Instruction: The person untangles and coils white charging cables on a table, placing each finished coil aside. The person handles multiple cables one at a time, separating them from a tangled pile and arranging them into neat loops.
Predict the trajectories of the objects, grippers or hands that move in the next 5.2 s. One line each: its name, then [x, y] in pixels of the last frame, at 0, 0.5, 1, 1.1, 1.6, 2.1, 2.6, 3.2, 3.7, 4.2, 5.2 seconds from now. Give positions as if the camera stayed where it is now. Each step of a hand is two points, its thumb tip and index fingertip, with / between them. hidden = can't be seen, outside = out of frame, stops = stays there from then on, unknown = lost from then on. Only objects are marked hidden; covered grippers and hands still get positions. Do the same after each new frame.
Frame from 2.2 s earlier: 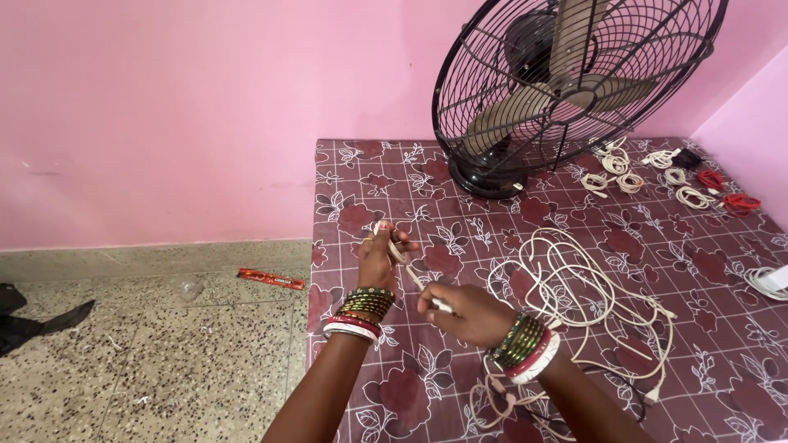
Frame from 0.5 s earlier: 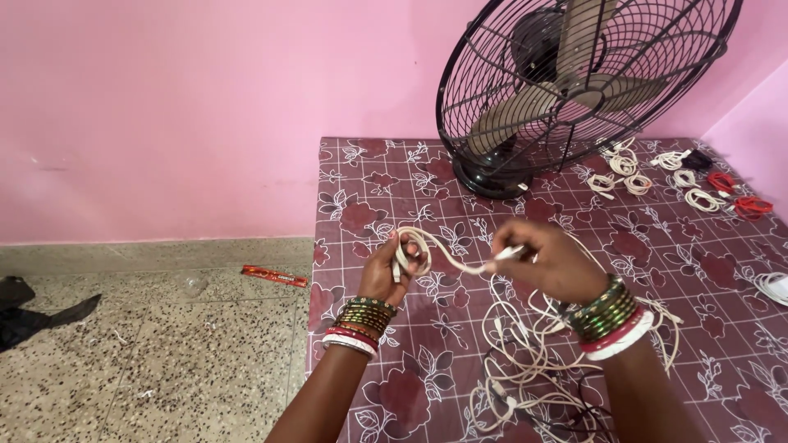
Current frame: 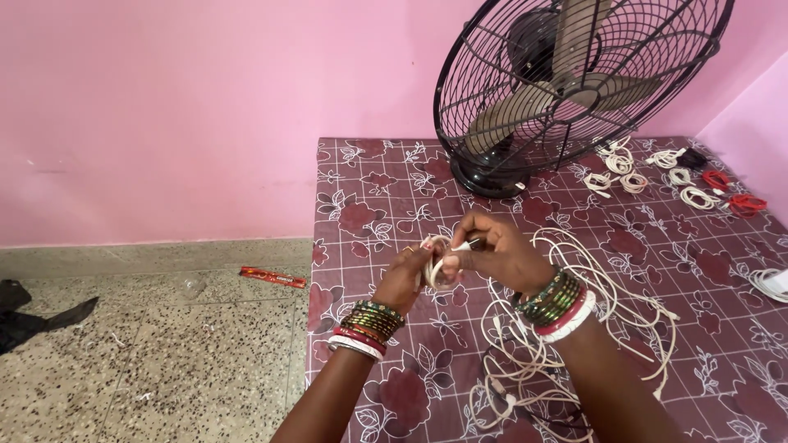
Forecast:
white charging cable: [438, 262] [456, 279] [454, 282] [456, 283] [440, 281] stops
left hand: [426, 246]/[445, 254] [445, 262]/[460, 277] [445, 253]/[446, 279] [445, 254]/[444, 280] [427, 249]/[427, 274] [430, 245]/[429, 268] [423, 244]/[434, 249] [421, 253]/[431, 262] [431, 250]/[438, 281] [444, 271]/[439, 271] [431, 257]/[420, 279]
right hand: [453, 258]/[456, 248] [478, 236]/[479, 228] [468, 256]/[461, 250] [463, 257]/[456, 248] [453, 273]/[443, 247] [451, 272]/[442, 256] [453, 265]/[445, 252] [444, 270]/[449, 254] [456, 252]/[449, 252] [459, 255]/[451, 253] [443, 280]/[440, 267]

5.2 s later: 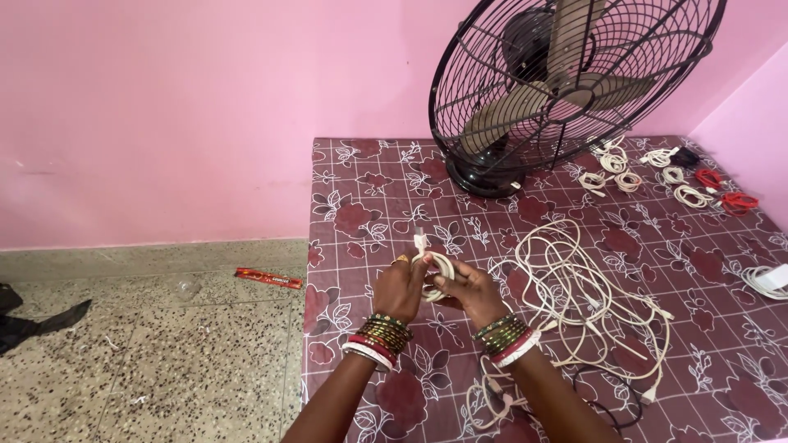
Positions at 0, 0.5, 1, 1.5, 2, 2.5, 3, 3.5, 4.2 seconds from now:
white charging cable: [435, 274] [434, 284] [434, 312] [429, 283] [429, 277] [437, 292] [438, 295] [438, 305] [426, 290]
left hand: [427, 255]/[417, 277] [423, 259]/[424, 285] [441, 297]/[427, 311] [418, 261]/[424, 284] [406, 251]/[416, 269] [425, 264]/[430, 290] [430, 268]/[432, 291] [436, 275]/[435, 297] [410, 262]/[416, 291]
right hand: [440, 278]/[436, 265] [442, 286]/[437, 270] [440, 303]/[438, 290] [438, 293]/[443, 269] [450, 284]/[435, 284] [453, 271]/[435, 285] [463, 271]/[440, 286] [453, 280]/[443, 295] [434, 300]/[426, 296]

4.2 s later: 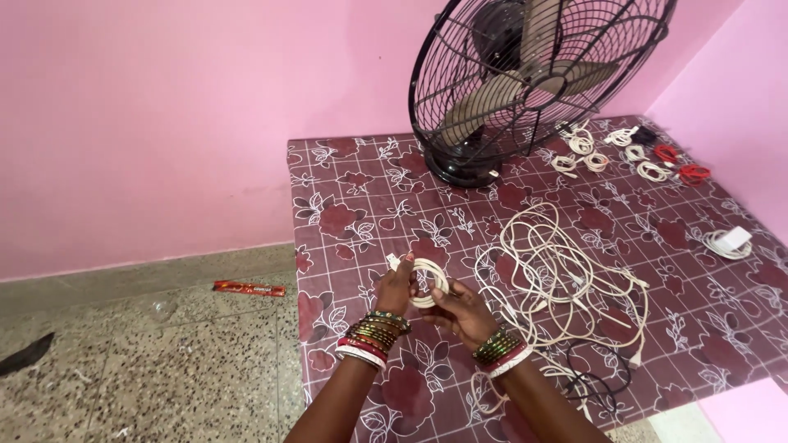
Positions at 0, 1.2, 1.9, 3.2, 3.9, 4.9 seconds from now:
white charging cable: [426, 282] [456, 295] [477, 271] [570, 197] [566, 168] [566, 153]
left hand: [408, 256]/[416, 284] [454, 284]/[451, 287] [467, 259]/[467, 265] [565, 216]/[564, 200] [567, 228]/[563, 200] [559, 229]/[557, 206]
right hand: [436, 291]/[427, 288] [467, 285]/[470, 267] [494, 259]/[490, 259] [583, 202]/[586, 196] [567, 179]/[568, 168] [564, 186]/[578, 171]

